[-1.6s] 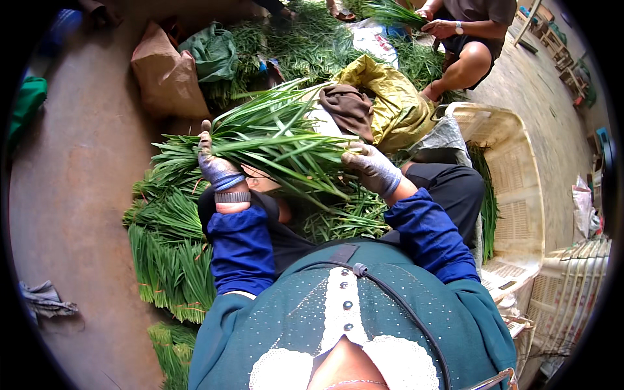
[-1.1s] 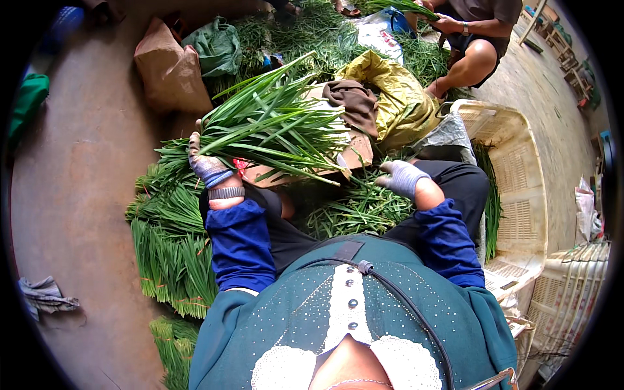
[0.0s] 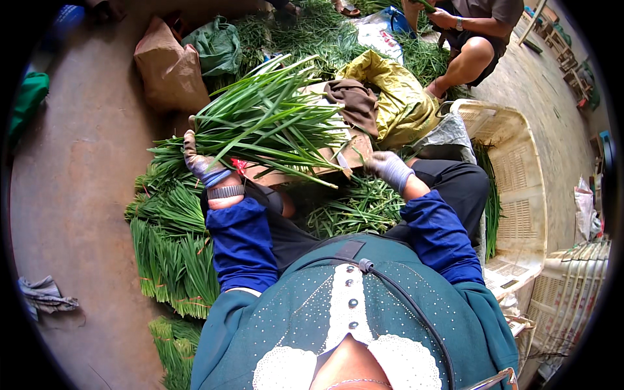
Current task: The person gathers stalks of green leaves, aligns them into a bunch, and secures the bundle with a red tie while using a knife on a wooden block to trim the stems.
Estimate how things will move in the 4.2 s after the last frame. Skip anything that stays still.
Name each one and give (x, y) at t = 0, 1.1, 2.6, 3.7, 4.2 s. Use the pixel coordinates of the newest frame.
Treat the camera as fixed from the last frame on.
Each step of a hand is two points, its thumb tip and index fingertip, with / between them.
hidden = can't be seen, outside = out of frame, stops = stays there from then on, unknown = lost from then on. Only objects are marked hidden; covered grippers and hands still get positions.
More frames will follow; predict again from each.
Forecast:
bunch of long green leaves: (258, 129) (283, 119) (247, 112) (240, 123) (233, 132)
left hand: (187, 136)/(193, 122) (205, 126)/(208, 117) (168, 131)/(172, 113) (171, 135)/(173, 130) (165, 143)/(167, 138)
right hand: (367, 170)/(367, 172) (321, 177)/(314, 166) (371, 136)/(359, 139) (335, 142)/(327, 136) (355, 187)/(355, 187)

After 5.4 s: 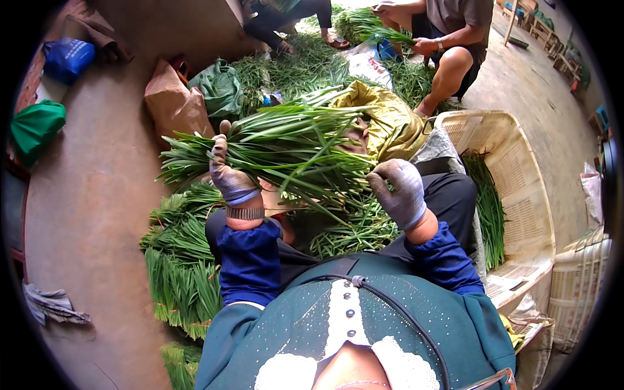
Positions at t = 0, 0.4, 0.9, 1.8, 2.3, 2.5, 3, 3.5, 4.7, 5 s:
bunch of long green leaves: (273, 151) (261, 152) (254, 156) (271, 160) (304, 126) (332, 113) (293, 132) (279, 148) (262, 153) (266, 151)
left hand: (218, 141)/(221, 125) (208, 147)/(211, 134) (200, 159)/(203, 147) (213, 155)/(216, 144) (319, 122)/(309, 104) (349, 129)/(342, 106) (296, 122)/(300, 110) (226, 136)/(231, 128) (207, 155)/(211, 148) (209, 156)/(213, 149)
right hand: (371, 177)/(376, 175) (328, 212)/(325, 194) (342, 164)/(341, 137) (354, 159)/(348, 145) (312, 154)/(329, 108) (318, 146)/(317, 122) (314, 140)/(309, 125) (348, 172)/(344, 160) (378, 192)/(380, 180) (325, 163)/(323, 153)

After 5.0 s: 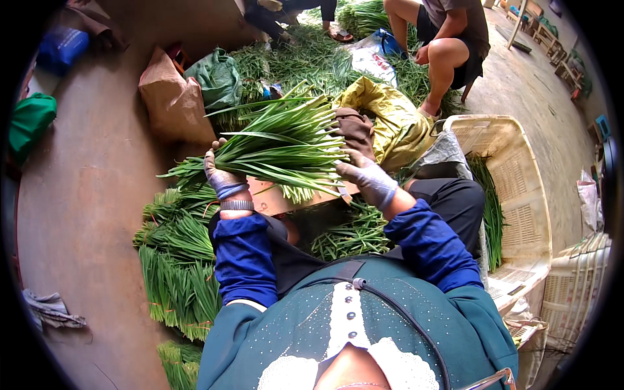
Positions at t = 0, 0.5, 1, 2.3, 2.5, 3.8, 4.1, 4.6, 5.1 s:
bunch of long green leaves: (271, 148) (271, 149) (274, 148) (265, 161) (269, 159) (264, 173) stops
left hand: (209, 153)/(213, 145) (209, 154)/(214, 146) (210, 154)/(214, 147) (201, 161)/(206, 150) (206, 157)/(211, 149) (196, 160)/(206, 152) (195, 162)/(202, 154) (190, 167)/(194, 159) (212, 163)/(215, 155)
right hand: (339, 166)/(334, 153) (332, 166)/(327, 158) (344, 158)/(341, 146) (339, 193)/(344, 196) (345, 199)/(351, 203) (333, 155)/(328, 149) (342, 154)/(334, 150) (366, 179)/(361, 169) (323, 174)/(320, 174)

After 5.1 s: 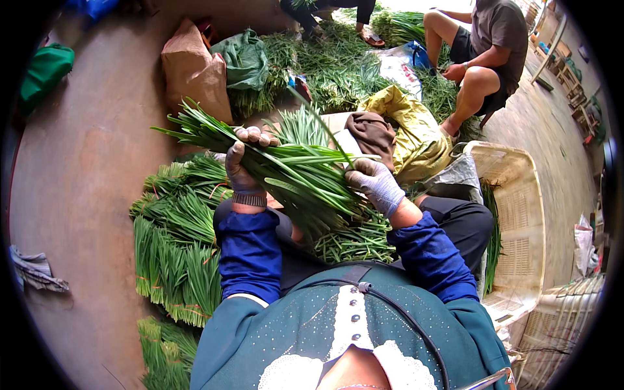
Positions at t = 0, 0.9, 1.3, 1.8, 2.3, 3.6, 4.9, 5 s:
bunch of long green leaves: (288, 168) (286, 163) (276, 149) (273, 152) (275, 156) (397, 157) (361, 171) (362, 173)
left hand: (240, 145)/(244, 137) (228, 136)/(237, 130) (224, 137)/(230, 129) (215, 142)/(223, 133) (214, 138)/(226, 132) (368, 227)/(393, 214) (373, 192)/(382, 168) (371, 196)/(381, 176)
right hand: (348, 176)/(344, 175) (387, 181)/(386, 180) (334, 215)/(330, 189) (371, 177)/(375, 162) (348, 178)/(345, 158) (401, 163)/(383, 158) (357, 143)/(356, 122) (361, 144)/(359, 133)

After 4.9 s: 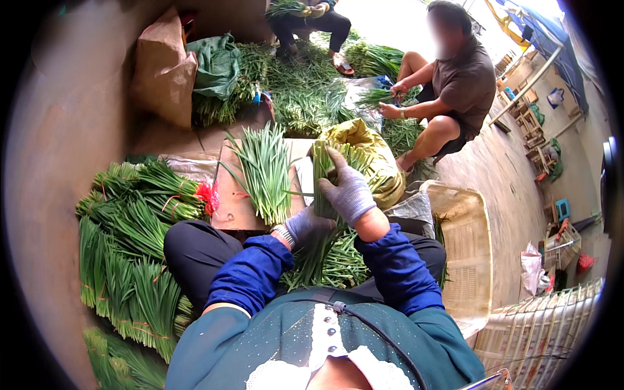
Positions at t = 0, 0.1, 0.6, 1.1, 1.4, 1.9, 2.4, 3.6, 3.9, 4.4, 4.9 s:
bunch of long green leaves: (327, 205) (327, 206) (341, 222) (340, 230) (334, 228) (333, 229) (334, 232) (338, 233) (340, 229) (329, 218) (342, 230)
left hand: (336, 225)/(345, 203) (332, 228)/(342, 209) (338, 246)/(346, 232) (333, 251)/(343, 243) (332, 246)/(343, 233) (330, 247)/(337, 239) (332, 248)/(340, 239) (334, 251)/(348, 234) (332, 248)/(346, 232) (326, 235)/(339, 220) (336, 250)/(347, 235)
right hand: (328, 178)/(330, 157) (331, 179)/(330, 167) (360, 185)/(361, 175) (371, 187)/(370, 186) (403, 175)/(404, 176) (350, 185)/(353, 175) (355, 184)/(356, 186) (375, 210)/(372, 206) (399, 184)/(397, 182) (376, 228)/(374, 219) (383, 202)/(364, 193)

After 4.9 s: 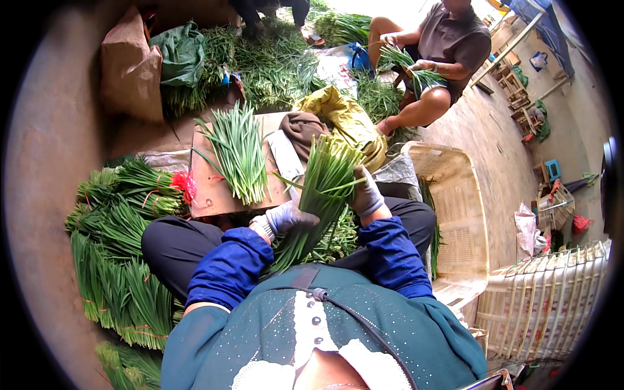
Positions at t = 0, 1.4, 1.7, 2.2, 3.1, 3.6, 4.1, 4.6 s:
bunch of long green leaves: (320, 200) (336, 212) (338, 213) (344, 220) (339, 209) (351, 202) (297, 182) (345, 169)
left hand: (316, 222)/(327, 205) (327, 198)/(323, 198) (334, 201)/(329, 198) (334, 209)/(339, 185) (331, 194)/(330, 177) (336, 222)/(331, 193) (292, 225)/(287, 224) (299, 203)/(304, 212)
right hand: (359, 166)/(339, 160) (337, 171)/(337, 160) (337, 169)/(338, 157) (344, 177)/(345, 169) (342, 175)/(346, 166) (359, 165)/(367, 155) (300, 163)/(303, 144) (363, 149)/(372, 126)

